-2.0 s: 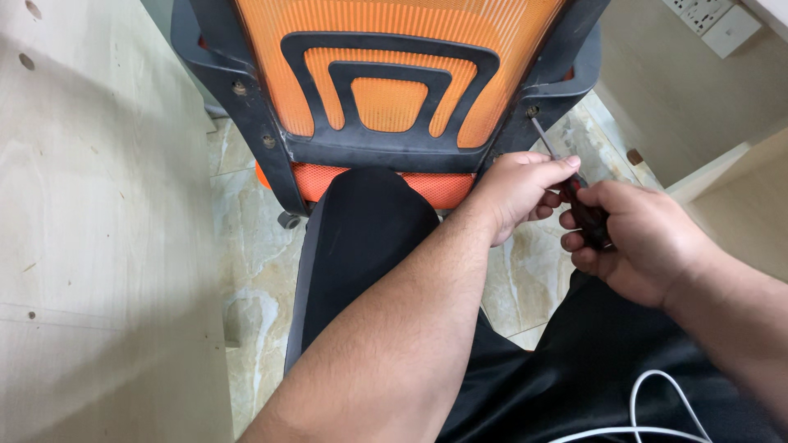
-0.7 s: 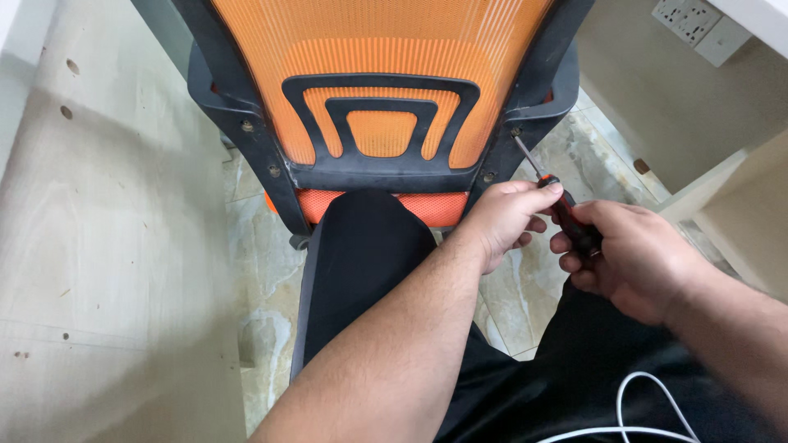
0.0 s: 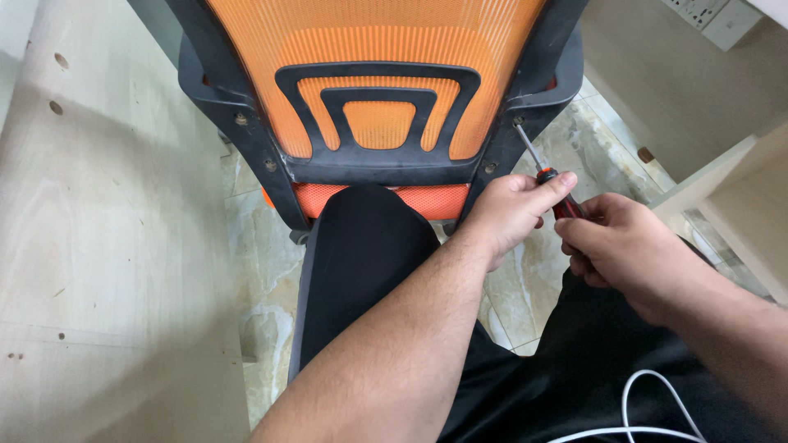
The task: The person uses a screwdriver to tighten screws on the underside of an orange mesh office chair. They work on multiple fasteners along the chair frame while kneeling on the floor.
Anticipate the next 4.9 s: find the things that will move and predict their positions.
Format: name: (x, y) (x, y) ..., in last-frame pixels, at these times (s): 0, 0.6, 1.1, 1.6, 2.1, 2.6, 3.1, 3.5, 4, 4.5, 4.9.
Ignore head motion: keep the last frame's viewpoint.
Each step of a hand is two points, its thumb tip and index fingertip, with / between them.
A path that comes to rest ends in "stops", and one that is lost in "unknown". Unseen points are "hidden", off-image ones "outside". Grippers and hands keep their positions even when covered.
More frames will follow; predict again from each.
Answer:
right hand: (558, 218)/(560, 227) (572, 206)/(548, 225) (570, 207)/(554, 228) (568, 208)/(549, 224) (563, 211)/(547, 227) (570, 215)/(550, 226) (579, 205)/(561, 222) (578, 207)/(549, 219) (574, 210)/(555, 222) (575, 210)/(552, 222) (563, 212)/(549, 230)

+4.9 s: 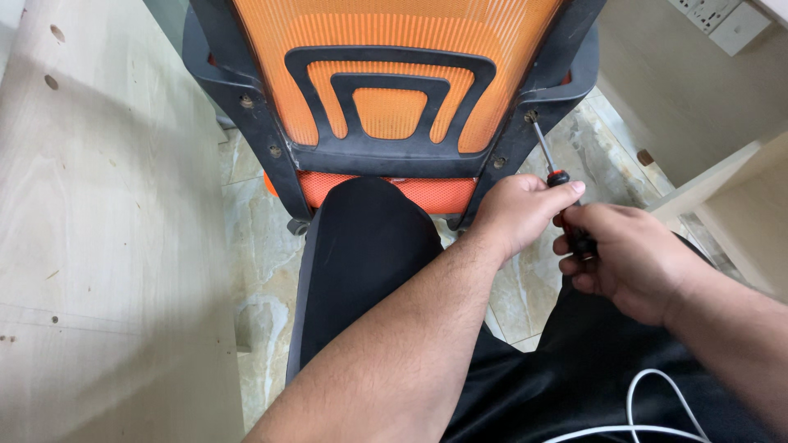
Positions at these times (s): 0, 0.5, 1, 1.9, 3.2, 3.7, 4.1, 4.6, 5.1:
red and black screwdriver: (563, 193) (557, 188) (564, 188) (576, 184) (569, 179) (570, 179) (568, 181) stops
left hand: (583, 185)/(565, 207) (581, 180)/(562, 204) (577, 173)/(561, 198) (571, 170)/(567, 196) (579, 169)/(576, 194) (583, 167)/(576, 190) (584, 168)/(575, 190) (583, 171)/(572, 195) (582, 172)/(567, 195)
right hand: (575, 208)/(559, 227) (576, 214)/(562, 226) (576, 211)/(562, 223) (597, 196)/(579, 218) (594, 183)/(575, 213) (583, 202)/(580, 217) (588, 192)/(569, 218) (572, 210)/(576, 224) (566, 213)/(578, 224)

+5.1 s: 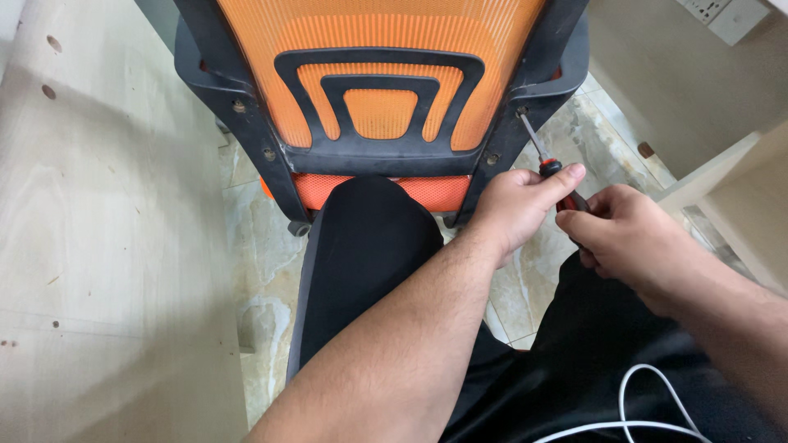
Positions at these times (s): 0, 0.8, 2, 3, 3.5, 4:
right hand: (561, 213)/(574, 224) (580, 201)/(562, 222) (587, 195)/(561, 218) (564, 211)/(562, 226) (567, 215)/(554, 229) (577, 196)/(555, 214)

